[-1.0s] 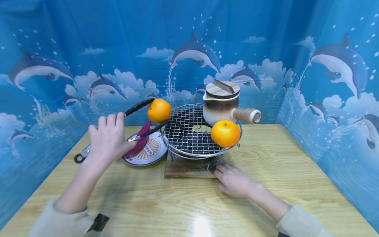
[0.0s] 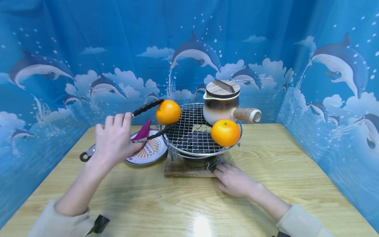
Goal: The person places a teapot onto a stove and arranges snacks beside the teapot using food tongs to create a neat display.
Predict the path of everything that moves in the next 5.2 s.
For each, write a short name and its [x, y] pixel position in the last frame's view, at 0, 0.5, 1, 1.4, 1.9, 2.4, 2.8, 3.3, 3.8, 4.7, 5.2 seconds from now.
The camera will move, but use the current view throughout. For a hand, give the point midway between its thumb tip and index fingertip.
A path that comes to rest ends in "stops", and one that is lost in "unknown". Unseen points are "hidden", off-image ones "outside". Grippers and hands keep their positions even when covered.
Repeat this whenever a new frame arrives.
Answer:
black and steel food tongs: [143, 140] [145, 141] [148, 144] [151, 147] [152, 149] [154, 151] [156, 153] [156, 154] [155, 154] [156, 152] [159, 152]
orange: [168, 113] [172, 114] [177, 117] [180, 120] [183, 122] [187, 125] [189, 127] [189, 129] [190, 133] [192, 133] [193, 133]
left hand: [136, 130] [137, 131] [141, 133] [144, 135] [145, 136] [149, 138] [150, 139] [150, 139] [152, 140] [153, 137] [155, 137]

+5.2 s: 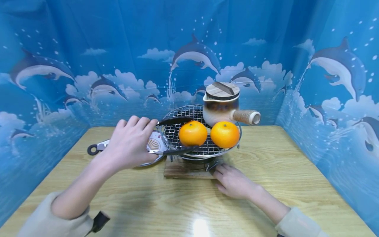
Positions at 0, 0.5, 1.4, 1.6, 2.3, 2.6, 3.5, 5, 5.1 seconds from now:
black and steel food tongs: [159, 153] [158, 152] [159, 155] [160, 155] [161, 158] [160, 157] [150, 151] [123, 136] [122, 137]
left hand: [155, 138] [155, 138] [156, 140] [157, 141] [156, 143] [155, 141] [145, 137] [114, 128] [113, 130]

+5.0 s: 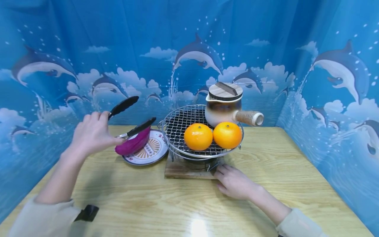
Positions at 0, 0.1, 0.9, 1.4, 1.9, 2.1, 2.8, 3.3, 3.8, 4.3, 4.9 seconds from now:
black and steel food tongs: [125, 135] [124, 136] [122, 144] [121, 148] [123, 153] [123, 153] [123, 156] stops
left hand: [116, 127] [115, 128] [113, 136] [113, 142] [116, 148] [116, 148] [116, 151] [115, 153] stops

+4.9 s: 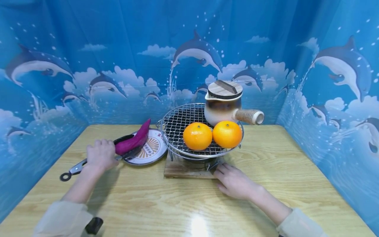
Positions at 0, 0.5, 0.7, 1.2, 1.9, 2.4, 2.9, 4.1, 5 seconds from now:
black and steel food tongs: [120, 157] [120, 157] [120, 157] [119, 157] [120, 158] [118, 156] [117, 154] [116, 150] [116, 148]
purple sweet potato: [136, 141] [136, 141] [136, 140] [137, 140] [138, 141] [137, 139] [139, 137] [138, 134] [138, 129]
left hand: [113, 155] [113, 154] [113, 154] [113, 153] [113, 155] [112, 151] [114, 147] [111, 146] [112, 143]

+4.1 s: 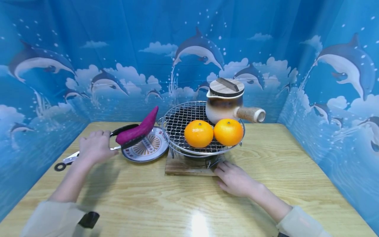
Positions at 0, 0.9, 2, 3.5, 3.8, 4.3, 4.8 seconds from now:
black and steel food tongs: [117, 147] [118, 145] [121, 139] [125, 130] [125, 129] [128, 126] [132, 124]
purple sweet potato: [139, 131] [140, 127] [143, 122] [147, 114] [149, 112] [151, 110] [156, 107]
left hand: [113, 143] [114, 140] [117, 133] [120, 125] [121, 124] [123, 122] [127, 119]

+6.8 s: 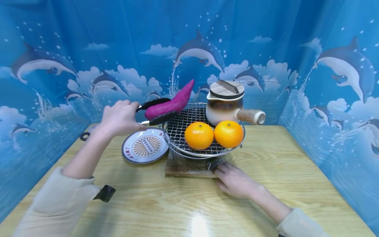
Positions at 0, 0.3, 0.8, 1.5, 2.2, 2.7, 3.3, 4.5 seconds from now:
black and steel food tongs: [146, 122] [148, 124] [150, 124] [153, 125] [155, 127] [157, 128] [160, 128] [161, 127]
purple sweet potato: [171, 105] [174, 107] [176, 108] [180, 109] [183, 111] [186, 112] [187, 114] [189, 114]
left hand: [141, 117] [144, 118] [146, 119] [149, 120] [152, 121] [154, 122] [157, 123] [158, 123]

